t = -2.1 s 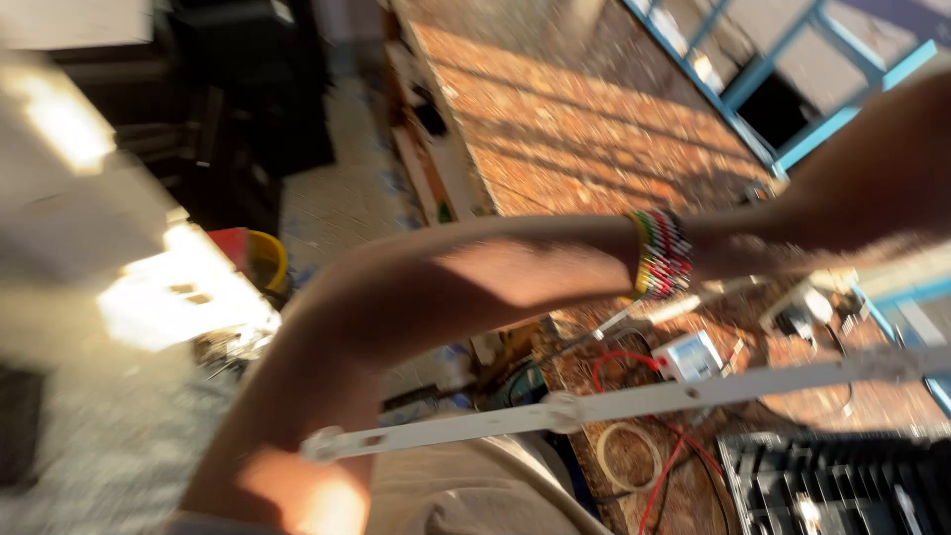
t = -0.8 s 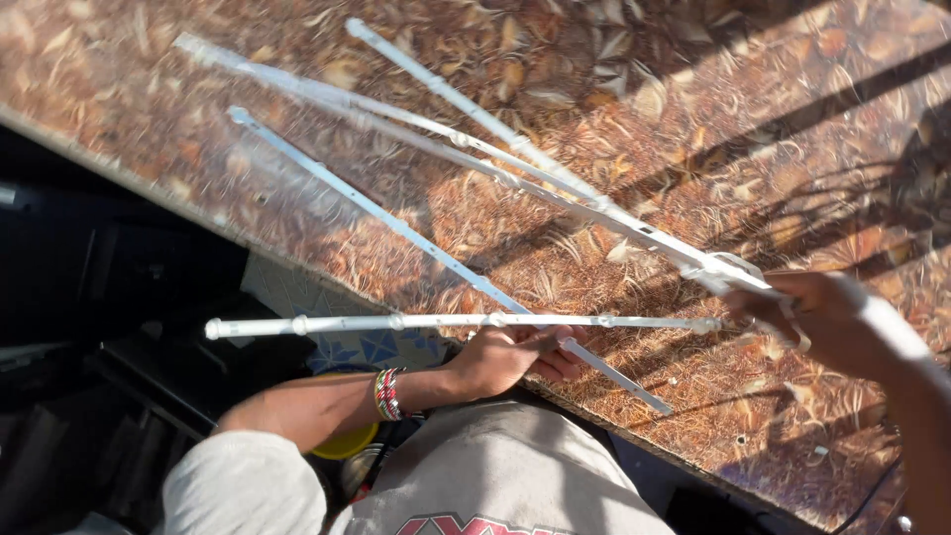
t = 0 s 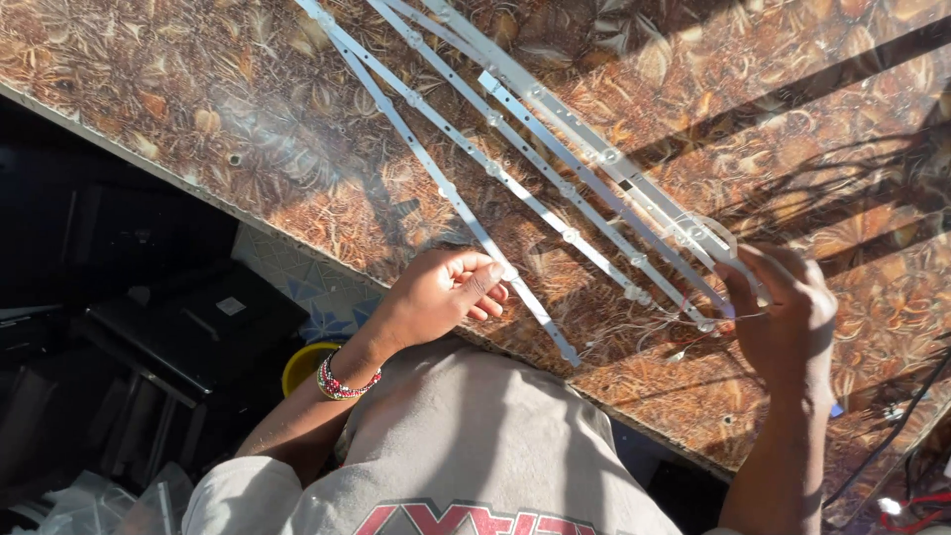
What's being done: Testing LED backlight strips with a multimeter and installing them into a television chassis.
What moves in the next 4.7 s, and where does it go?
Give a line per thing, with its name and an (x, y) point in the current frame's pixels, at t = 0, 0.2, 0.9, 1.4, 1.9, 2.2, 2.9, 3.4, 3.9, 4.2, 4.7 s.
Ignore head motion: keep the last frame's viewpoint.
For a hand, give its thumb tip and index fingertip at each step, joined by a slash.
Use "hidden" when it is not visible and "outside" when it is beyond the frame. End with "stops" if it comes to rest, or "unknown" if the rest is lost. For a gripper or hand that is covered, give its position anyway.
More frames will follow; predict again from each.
narrow white LED strip: (446, 190) (416, 146) stops
grey-backed LED strip: (639, 226) (652, 239) (655, 213) stops
white LED strip with black band: (572, 137) (577, 132) (545, 100) (573, 118) (573, 118) (573, 118) (573, 118) (573, 129) (557, 121) (563, 116) (405, 2)
wide white LED strip: (557, 113) (613, 124) (676, 142) stops
left hand: (499, 270)/(507, 285) (437, 265)/(454, 256) (319, 141)/(333, 138) (315, 147)/(329, 145) (324, 137)/(336, 141) (319, 145)/(332, 145) (304, 153)/(319, 148) (303, 152)/(319, 148) (294, 99)/(317, 97) outside (18, 26)/(105, 30)
right hand: (724, 268)/(736, 249) (742, 248)/(751, 238) (663, 204)/(672, 185) (788, 215)/(789, 204) (819, 327)/(828, 315) (783, 288)/(801, 275) (778, 307)/(778, 298) (779, 307)/(782, 304) (777, 302)/(776, 298) (781, 299)/(776, 285) (778, 306)/(805, 296)

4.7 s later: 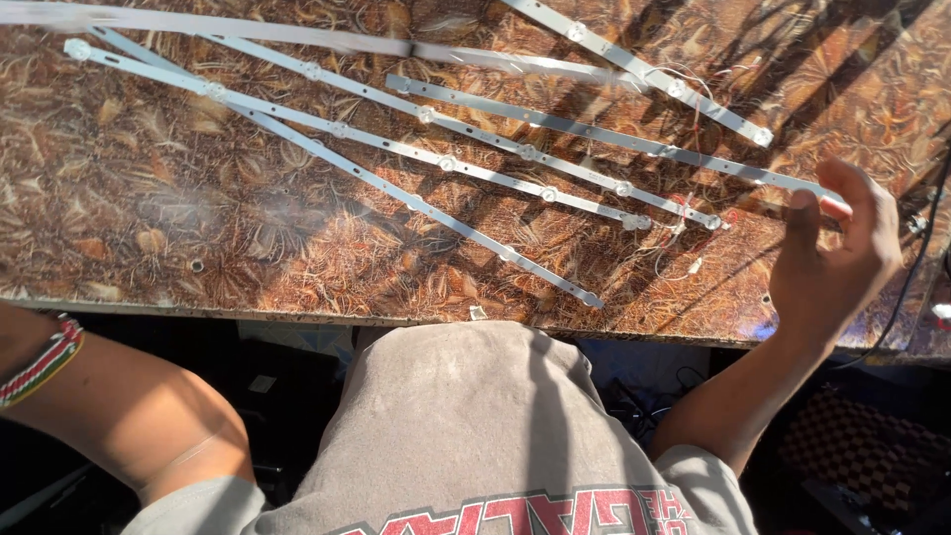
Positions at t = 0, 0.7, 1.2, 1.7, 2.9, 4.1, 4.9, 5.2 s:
white LED strip with black band: (297, 37) (491, 233) (534, 256) (510, 211) hidden hidden outside outside
wide white LED strip: (602, 48) (602, 48) (602, 48) (602, 48) (602, 48) (652, 43) (372, 134) (358, 118)
left hand: outside/(33, 215) (131, 270)/(136, 260) (231, 221)/(243, 212) (222, 215)/(239, 179) (355, 262)/(366, 254) (361, 254)/(367, 248) (347, 118)/(363, 84) (126, 200)/(156, 159)
right hand: (801, 194)/(819, 170) (737, 245)/(687, 218) (744, 255)/(724, 240) (737, 224)/(703, 213) (857, 76)/(807, 70) (841, 139)/(841, 129) (765, 196)/(789, 167) (766, 219)/(761, 186)

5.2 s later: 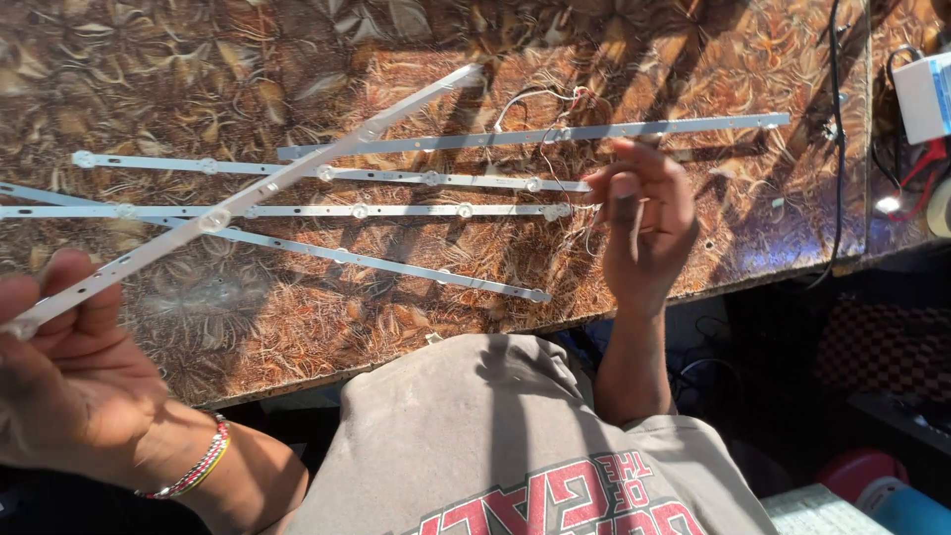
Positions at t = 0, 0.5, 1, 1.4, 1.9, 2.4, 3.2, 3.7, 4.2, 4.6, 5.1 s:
wide white LED strip: (260, 190) (261, 267) (336, 260) (413, 217) (513, 199) (556, 187) (769, 232) (860, 299) outside outside outside
left hand: (1, 350)/(37, 299) (146, 296)/(155, 269) (285, 274)/(304, 248) (276, 269)/(292, 229) (299, 260)/(329, 230) (296, 306)/(311, 280) (500, 333)/(512, 309) (584, 324)/(584, 316) unknown
right hand: (622, 181)/(616, 149) (556, 190)/(525, 169) (448, 245)/(434, 227) (481, 210)/(471, 193) (478, 216)/(464, 197) (565, 222)/(513, 223) (892, 262)/(824, 268) outside/(914, 304) outside outside outside

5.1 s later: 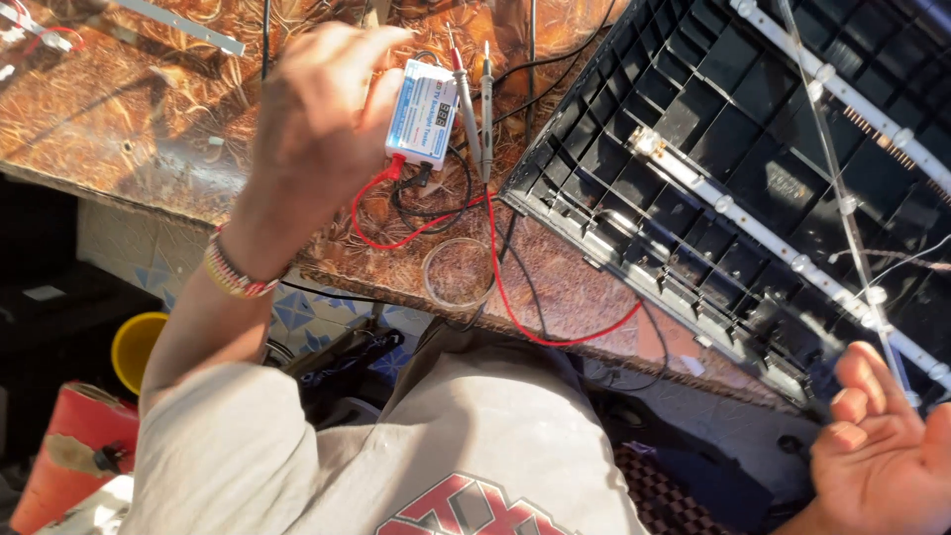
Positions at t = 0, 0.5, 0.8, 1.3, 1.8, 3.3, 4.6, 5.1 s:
wide white LED strip: (840, 186) (826, 78) (826, 78) (826, 78) (826, 78) (858, 248) (898, 254) (898, 254)
white and blue LED tester box: (423, 113) (437, 91) (437, 80) (441, 74) (714, 74) hidden hidden hidden
grey probe with red lead: (465, 104) (465, 104) (490, 43) (737, 64) outside (947, 340) (944, 331) (947, 327)
grey probe with black lead: (487, 111) (502, 103) (506, 137) (760, 70) (925, 402) outside outside outside
left hand: (397, 80)/(414, 53) (461, 126)/(387, 60) (458, 114)/(393, 45) (469, 98)/(401, 37) (749, 215)/(759, 192) outside outside/(940, 330) outside/(943, 327)
right hand: (945, 413)/(865, 363) (528, 117)/(474, 124) (496, 118)/(504, 122) (716, 112)/(686, 105) (897, 387)/(920, 400) outside outside outside

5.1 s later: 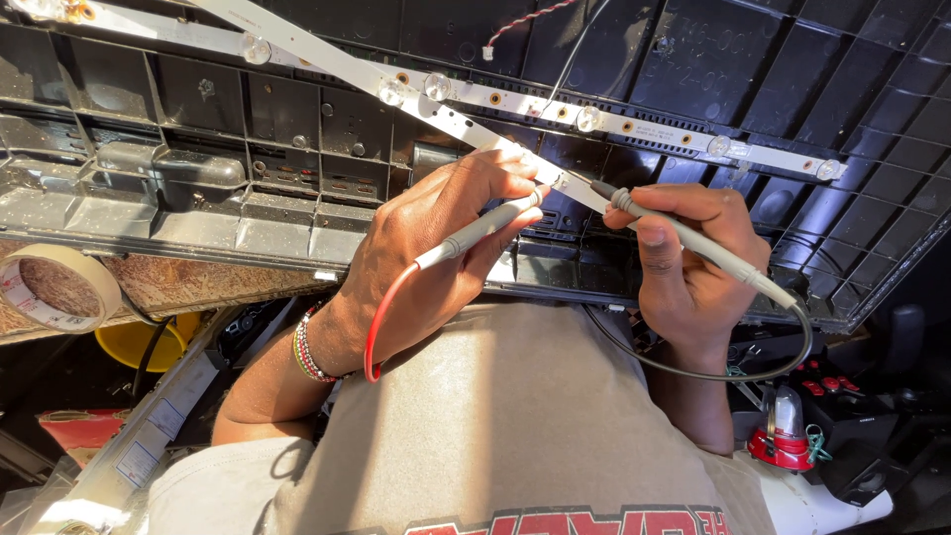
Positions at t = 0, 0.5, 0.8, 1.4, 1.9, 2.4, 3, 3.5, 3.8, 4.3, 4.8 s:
grey probe with red lead: (481, 229) (481, 222) (483, 220) (482, 220) (482, 221) (483, 222) (479, 225) (475, 225) (477, 223) (481, 222) (337, 377)
grey probe with black lead: (695, 242) (692, 247) (691, 256) (675, 261) (672, 261) (669, 266) (630, 290) (627, 293) (620, 297) (620, 295) (672, 351)
left hand: (528, 217)/(526, 199) (531, 213)/(530, 193) (531, 209)/(535, 193) (526, 210)/(531, 194) (527, 211)/(530, 194) (526, 208)/(531, 194) (520, 211)/(535, 194) (523, 210)/(529, 196) (524, 206)/(537, 190) (526, 206)/(539, 192) (402, 317)/(380, 306)
right hand: (650, 220)/(647, 196) (646, 222)/(643, 202) (643, 225)/(635, 213) (627, 234)/(622, 215) (623, 232)/(619, 215) (620, 234)/(614, 215) (588, 243)/(595, 233) (587, 250)/(594, 235) (580, 250)/(588, 236) (582, 248)/(590, 236) (644, 326)/(644, 279)

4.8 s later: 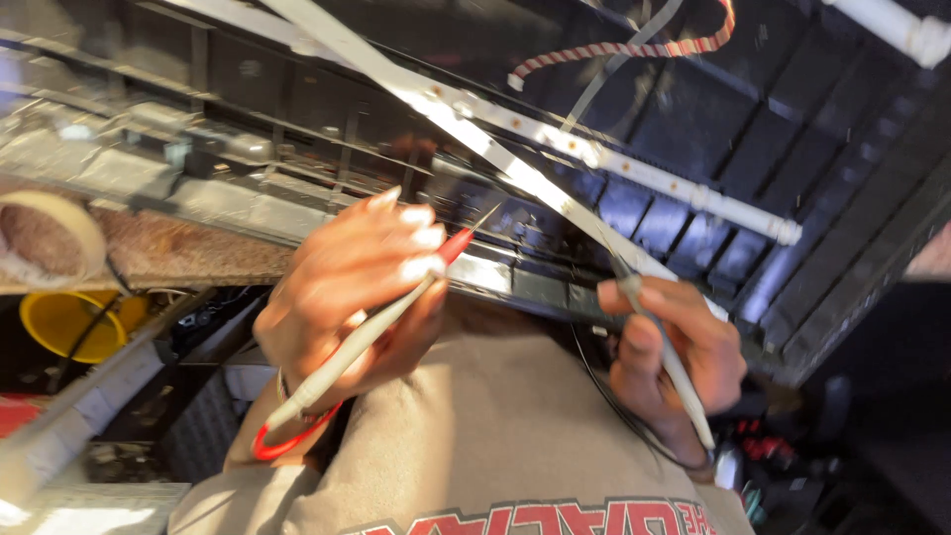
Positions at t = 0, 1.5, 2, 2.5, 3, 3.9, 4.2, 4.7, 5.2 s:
grey probe with red lead: (371, 330) outside outside outside outside outside outside outside outside
grey probe with black lead: (666, 357) hidden outside outside outside outside outside outside outside
left hand: (439, 286)/(423, 270) outside outside outside outside outside outside outside outside

